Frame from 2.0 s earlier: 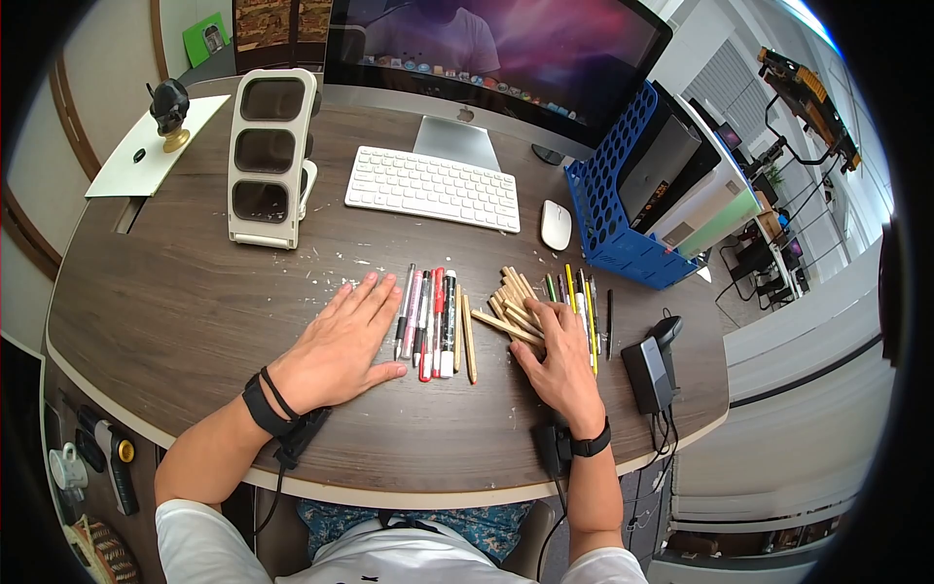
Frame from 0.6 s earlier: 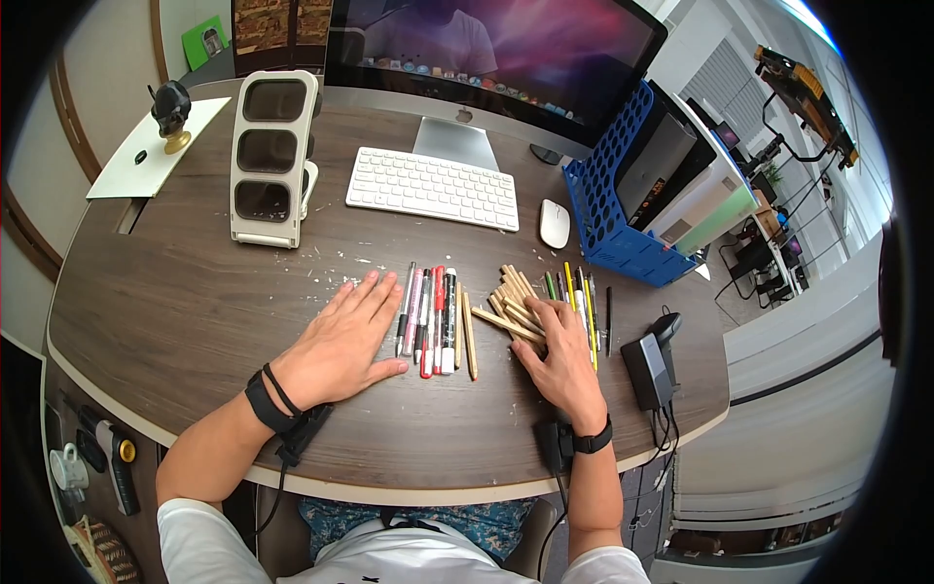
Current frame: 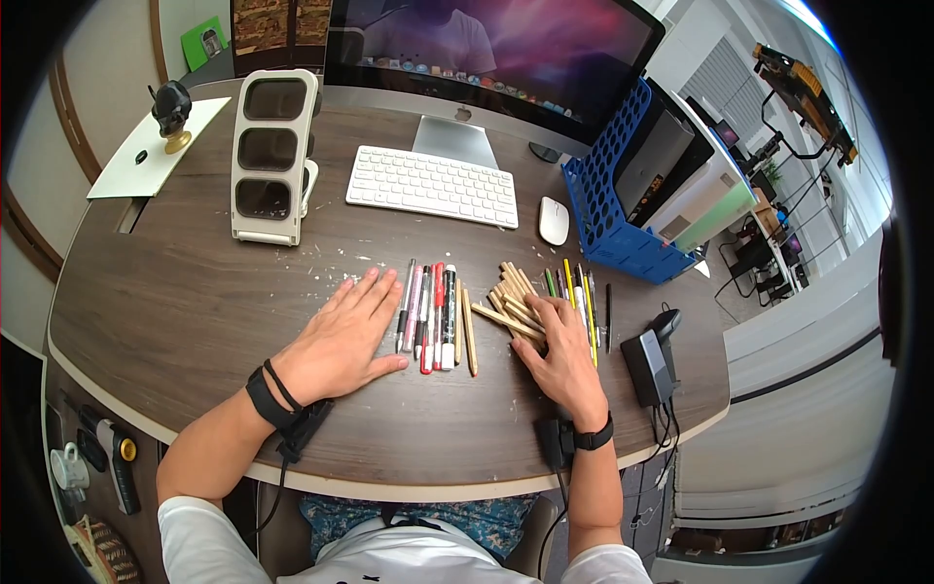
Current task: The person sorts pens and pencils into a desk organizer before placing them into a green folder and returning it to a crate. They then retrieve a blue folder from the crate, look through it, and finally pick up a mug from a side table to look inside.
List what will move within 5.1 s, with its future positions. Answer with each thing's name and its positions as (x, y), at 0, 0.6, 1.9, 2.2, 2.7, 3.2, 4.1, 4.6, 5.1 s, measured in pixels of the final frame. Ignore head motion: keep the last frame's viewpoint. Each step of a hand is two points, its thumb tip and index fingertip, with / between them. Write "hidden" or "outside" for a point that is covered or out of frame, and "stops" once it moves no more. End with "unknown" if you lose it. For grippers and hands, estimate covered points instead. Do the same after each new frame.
bunch of pens and markers: (429, 315) (429, 315) (429, 315) (429, 315) (422, 307) (426, 294) (432, 291) (450, 322) (444, 328)
pair of wooden pencils: (466, 327) (466, 327) (466, 327) (466, 327) (461, 302) (483, 298) hidden hidden hidden
right hand: (519, 342)/(534, 299) (520, 341)/(534, 302) (511, 350)/(511, 305) (466, 355)/(460, 318) (463, 343)/(460, 316) (474, 354)/(487, 323) (459, 359)/(466, 315) (448, 347)/(455, 319) (395, 353)/(402, 335)

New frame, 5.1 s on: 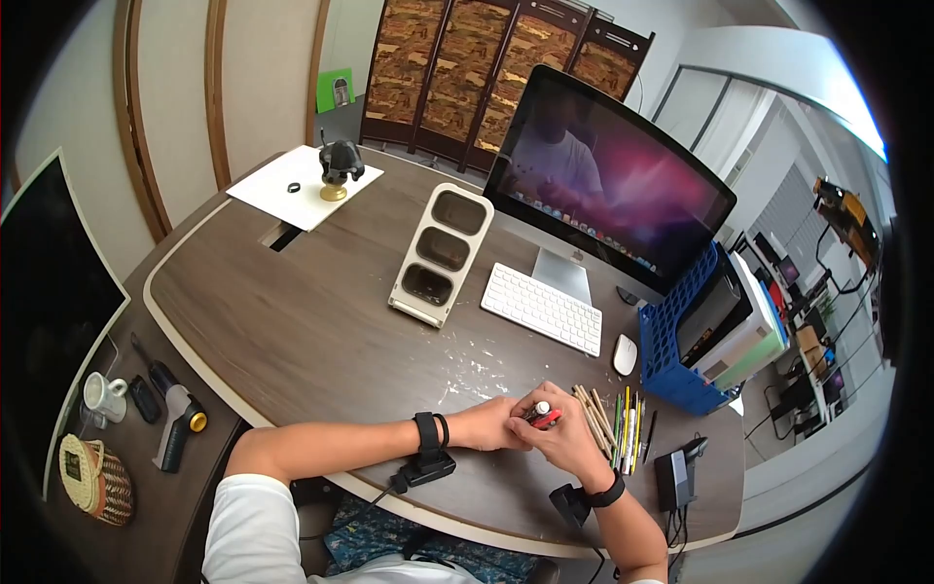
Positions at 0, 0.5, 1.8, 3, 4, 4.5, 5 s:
bunch of pens and markers: (540, 416) (530, 327) (458, 222) stops
bundle of wooden pencils: (595, 419) (595, 419) (595, 419) (579, 409) (580, 405) (577, 410) (580, 414)
pair of wooden pencils: hidden (544, 419) (544, 419) (583, 409) (551, 397) stops
left hand: (529, 445)/(532, 428) (489, 367)/(478, 343) (467, 387)/(467, 380) (562, 444)/(566, 426) (544, 404)/(533, 391) (543, 408)/(534, 395) (542, 411)/(534, 397)
right hand: (514, 422)/(520, 412) (502, 327)/(505, 312) (512, 286)/(521, 267) (584, 433)/(603, 418) (595, 419)/(604, 418) (580, 429)/(602, 420) (582, 435)/(606, 421)

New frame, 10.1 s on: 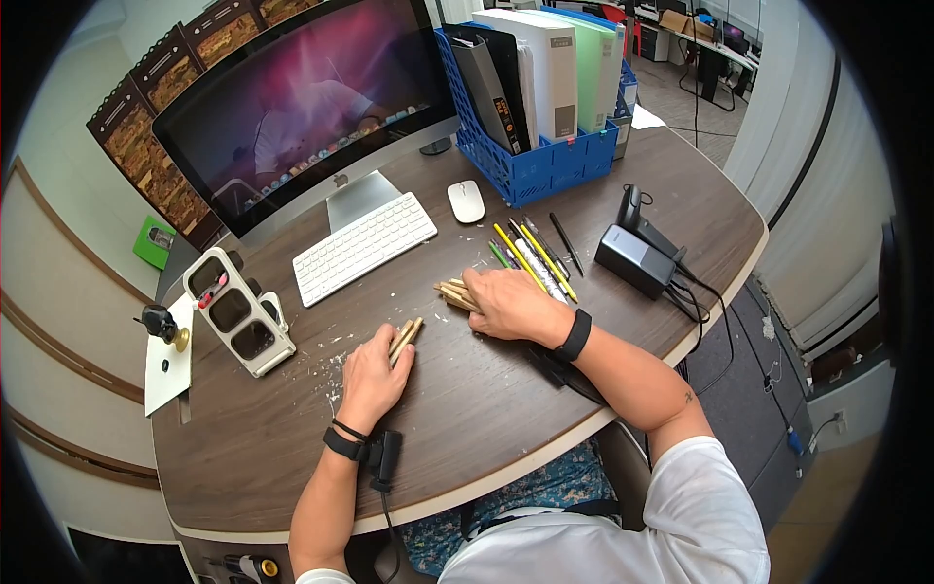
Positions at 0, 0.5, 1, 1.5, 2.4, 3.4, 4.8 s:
bundle of wooden pencils: (463, 295) (462, 296) (461, 296) (462, 296) (457, 296) (454, 287) (414, 321)
pair of wooden pencils: (403, 337) (401, 339) (398, 337) (390, 328) (382, 320) hidden hidden
left hand: (410, 346)/(393, 343) (410, 344)/(393, 343) (408, 343)/(393, 344) (395, 339)/(382, 343) (393, 324)/(401, 329) (488, 303)/(467, 255) (430, 310)/(437, 305)
right hand: (477, 314)/(484, 291) (475, 315)/(483, 291) (471, 317)/(480, 289) (473, 316)/(480, 290) (437, 307)/(433, 286) (443, 310)/(436, 289) (413, 359)/(406, 341)

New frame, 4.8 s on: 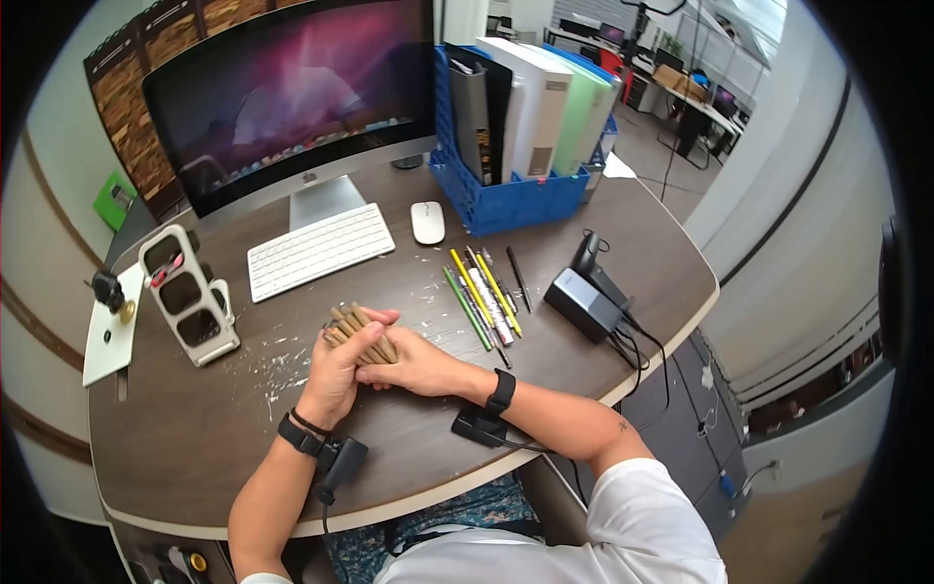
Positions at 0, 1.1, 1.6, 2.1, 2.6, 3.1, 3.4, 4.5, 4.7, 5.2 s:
bundle of wooden pencils: (362, 336) (319, 302) (285, 362) (272, 389) (266, 385) (254, 388) (257, 389) stops
single wooden pencil: hidden (370, 364) (385, 327) (207, 297) (180, 306) (180, 306) (180, 306) (180, 306) hidden hidden
small bunch of wooden pencils: hidden hidden hidden hidden hidden (268, 365) (271, 364) (160, 289) (167, 294) (188, 300)
left hand: (380, 328)/(386, 323) (324, 280)/(335, 281) (278, 326)/(288, 335) (262, 360)/(276, 365) (251, 357)/(265, 356) (238, 352)/(260, 350) (237, 351)/(267, 357) (244, 358)/(259, 363) (250, 358)/(264, 362) (251, 356)/(266, 361)
right hand: (357, 373)/(351, 353) (377, 350)/(393, 315) (395, 357)/(388, 343) (196, 307)/(198, 303) (186, 306)/(176, 294) (241, 371)/(253, 365) (238, 359)/(248, 358) (145, 303)/(141, 291) (159, 305)/(148, 298) (176, 314)/(168, 307)

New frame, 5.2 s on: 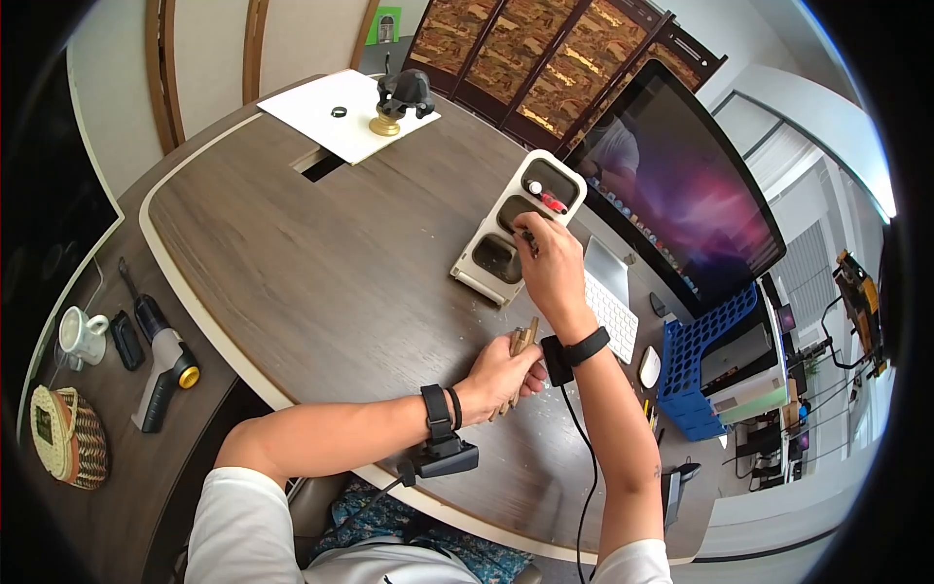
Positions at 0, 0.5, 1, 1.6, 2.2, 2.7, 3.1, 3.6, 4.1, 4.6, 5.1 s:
bundle of wooden pencils: (515, 365) (512, 363) (513, 365) (511, 378) (510, 379) (510, 382) (509, 382) stops
left hand: (541, 345)/(541, 359) (541, 343)/(540, 355) (539, 334)/(542, 355) (538, 354)/(540, 353) (539, 351)/(533, 348) (540, 354)/(533, 351) (538, 355)/(532, 354) (538, 359)/(531, 357) (538, 362)/(531, 359) (536, 368)/(530, 362) (536, 369)/(530, 363)
right hand: (519, 237)/(522, 224) (518, 252)/(521, 229) (542, 300)/(540, 285) (532, 331)/(522, 333) (532, 333)/(520, 336) (533, 336)/(522, 341) stops

